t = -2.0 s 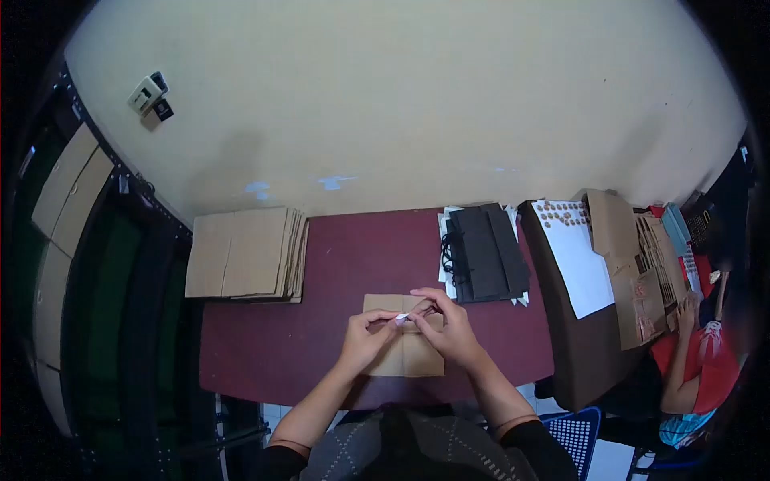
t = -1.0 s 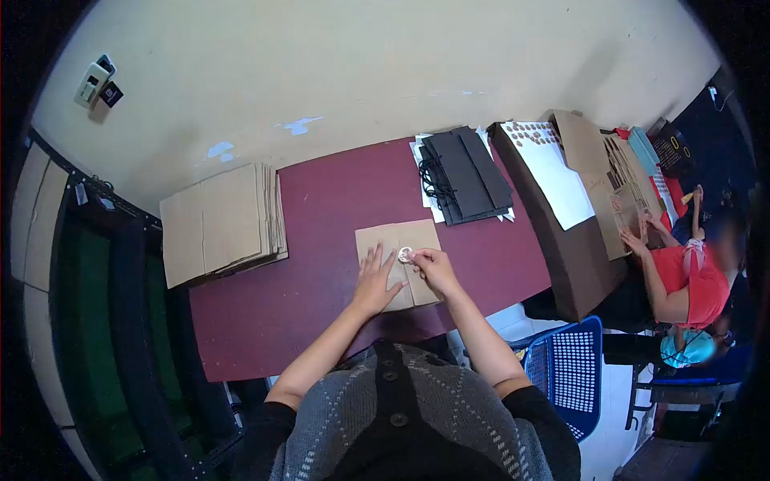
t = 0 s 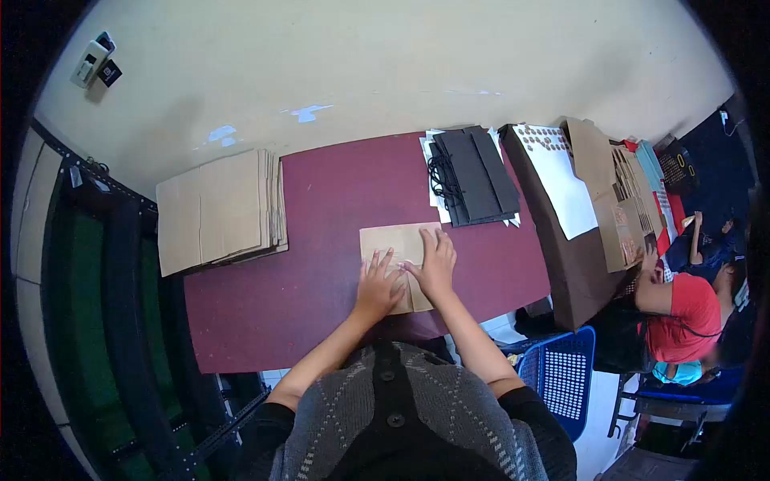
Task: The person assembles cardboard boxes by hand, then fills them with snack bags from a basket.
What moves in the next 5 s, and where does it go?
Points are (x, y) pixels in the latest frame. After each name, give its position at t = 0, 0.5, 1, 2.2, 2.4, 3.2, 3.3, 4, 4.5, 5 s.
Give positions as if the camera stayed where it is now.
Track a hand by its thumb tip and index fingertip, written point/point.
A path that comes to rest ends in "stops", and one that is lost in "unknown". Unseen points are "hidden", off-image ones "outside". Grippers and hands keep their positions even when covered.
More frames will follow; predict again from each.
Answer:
round logo sticker: (404, 266) (407, 263) (407, 263) outside outside outside outside outside (147, 479) (141, 473)
small closed cardboard box: (403, 269) (403, 269) (404, 265) (305, 475) outside outside outside outside (162, 467) (156, 461)
left hand: (403, 288)/(402, 271) (404, 286)/(402, 270) (367, 274)/(353, 260) outside outside outside outside outside outside outside
right hand: (405, 264)/(425, 236) (412, 262)/(430, 229) (454, 251)/(446, 249) (341, 478)/(309, 465) outside outside outside outside (141, 442)/(140, 435) (149, 443)/(150, 439)

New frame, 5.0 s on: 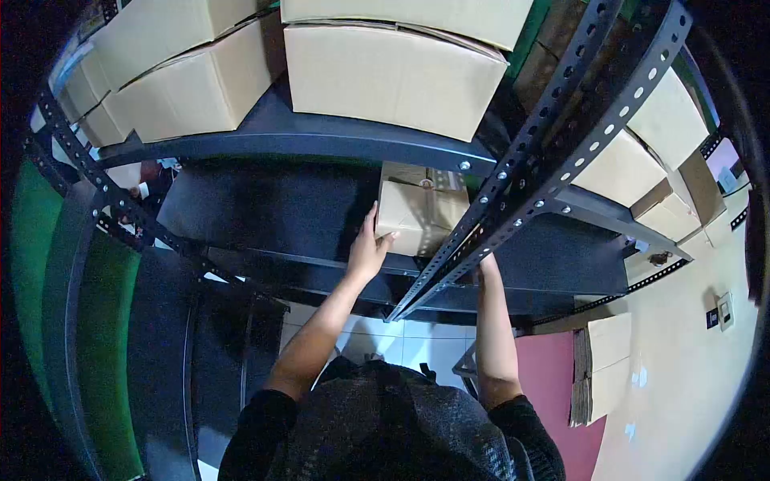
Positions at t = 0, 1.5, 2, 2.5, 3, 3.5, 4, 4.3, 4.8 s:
round logo sticker: (426, 184) hidden hidden (508, 209) hidden hidden hidden hidden hidden
small closed cardboard box: (421, 210) (461, 211) (495, 236) (501, 237) stops
left hand: (393, 234)/(373, 202) (424, 232)/(421, 222) (430, 221)/(448, 232) (433, 224)/(453, 235) (394, 251)/(413, 242) (317, 343)/(332, 327) (399, 384)/(414, 377) (478, 388)/(489, 384) (563, 376)/(562, 377)
right hand: (461, 230)/(455, 225) (517, 212)/(513, 212) (533, 238)/(526, 235) (536, 242)/(531, 240) (542, 273)/(541, 265) (465, 326)/(473, 313) (527, 414)/(533, 407) (563, 440)/(569, 434) (586, 444)/(589, 440)

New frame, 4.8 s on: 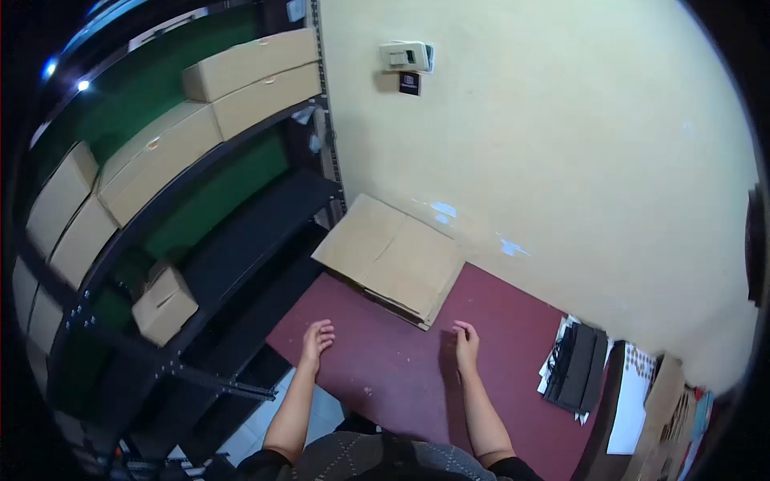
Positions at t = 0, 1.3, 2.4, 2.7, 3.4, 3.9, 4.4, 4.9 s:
foldable brown cardboard box: (391, 255) (418, 277) (505, 431) (533, 433) (539, 434) (516, 425) (480, 405) (451, 407)
left hand: (317, 324)/(328, 323) (349, 283)/(335, 246) (475, 418)/(469, 415) (512, 437)/(519, 423) (523, 462)/(528, 429) (514, 455)/(518, 419) (466, 401)/(479, 388) (425, 381)/(439, 373)
right hand: (461, 328)/(459, 322) (492, 361)/(489, 360) (529, 473)/(546, 459) (495, 461)/(530, 440) (525, 466)/(523, 447) (505, 457)/(503, 440) (468, 440)/(493, 428) (466, 433)/(484, 429)

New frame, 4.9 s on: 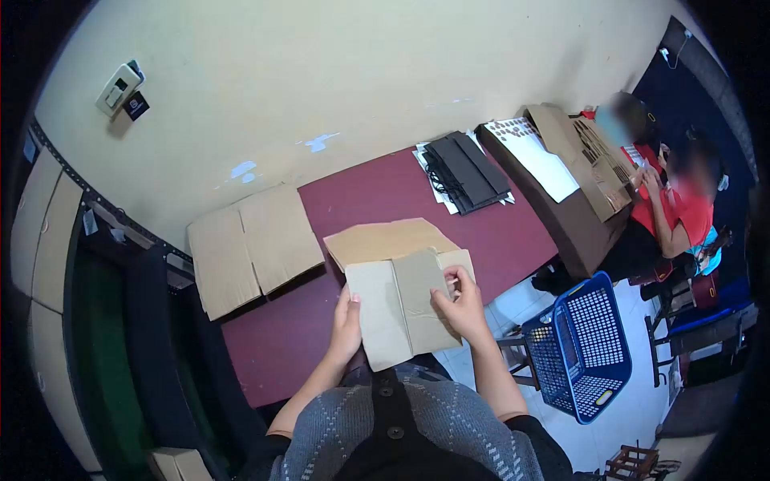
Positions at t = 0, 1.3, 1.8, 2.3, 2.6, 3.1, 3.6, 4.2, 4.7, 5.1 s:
foldable brown cardboard box: (397, 289) (456, 240) (462, 223) (474, 193) (474, 190) (500, 193) (504, 197) (479, 219) (465, 207) (474, 238)
left hand: (356, 294)/(360, 278) (447, 253)/(451, 231) (446, 233)/(440, 220) (424, 204)/(416, 192) (418, 207)/(409, 194) (493, 202)/(485, 183) (509, 213)/(509, 189) (516, 230)/(518, 205) (413, 186)/(397, 169) (409, 234)/(395, 211)
right hand: (434, 292)/(441, 276) (459, 247)/(458, 243) (473, 214)/(468, 230) (497, 192)/(491, 194) (504, 182)/(501, 192) (504, 198)/(512, 212) (490, 210)/(490, 213) (452, 242)/(441, 230) (485, 244)/(464, 238) (495, 258)/(467, 254)

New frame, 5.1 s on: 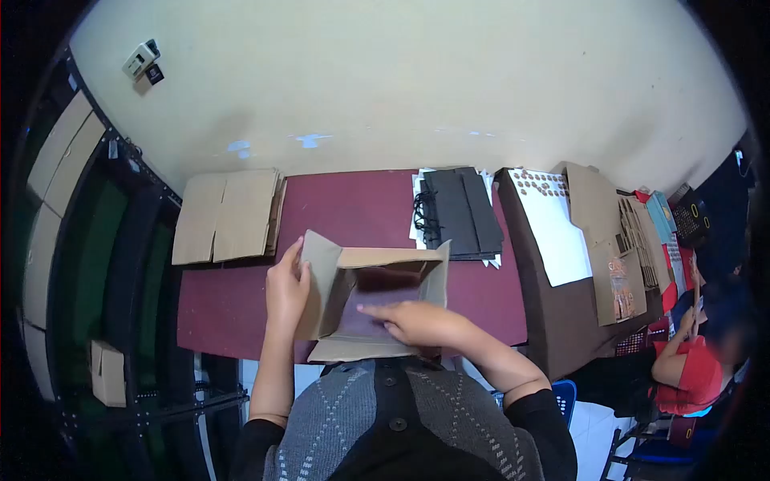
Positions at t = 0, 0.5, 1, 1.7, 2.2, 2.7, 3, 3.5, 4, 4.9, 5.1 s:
foldable brown cardboard box: (375, 297) (383, 291) (395, 296) (381, 289) (319, 275) (347, 301) (342, 300) (331, 302) (321, 299) (314, 303) (315, 307)
left hand: (305, 265)/(299, 237) (298, 281)/(292, 261) (317, 332)/(348, 324) (336, 313)/(336, 274) (288, 248)/(301, 232) (333, 301)/(348, 250) (331, 254)/(341, 234) (345, 305)/(368, 281) (350, 269)/(360, 257) (345, 265)/(359, 258) (337, 291)/(358, 273)
right hand: (390, 327)/(362, 310) (424, 252)/(426, 221) (445, 250)/(456, 246) (393, 319)/(430, 300) (314, 321)/(319, 302) (390, 291)/(398, 274) (388, 310)/(404, 301) (370, 315)/(375, 274) (366, 317)/(363, 274) (353, 334)/(343, 300) (323, 330)/(337, 308)

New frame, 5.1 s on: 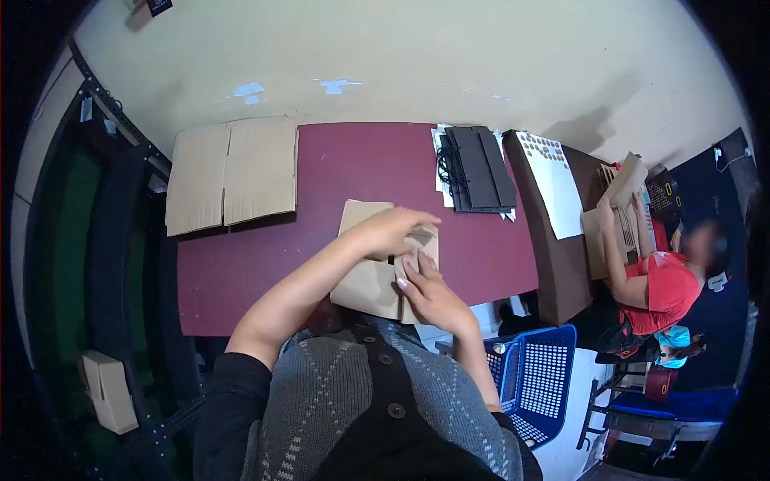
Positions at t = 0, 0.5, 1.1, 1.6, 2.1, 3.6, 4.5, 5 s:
foldable brown cardboard box: (386, 262) (390, 263) (403, 226) (382, 239) (371, 239) (382, 255) (419, 243) (413, 246)
left hand: (413, 242)/(436, 222) (387, 264)/(400, 246) (342, 230)/(338, 200) (340, 235)/(331, 209) (302, 245)/(288, 223) (348, 269)/(317, 245) (402, 294)/(395, 290) (399, 293)/(393, 288)
right hand: (403, 285)/(406, 261) (448, 245)/(439, 271) (488, 228)/(461, 216) (436, 222)/(424, 209) (437, 243)/(452, 226) (403, 310)/(399, 274) (430, 276)/(421, 261) (405, 211)/(399, 196)

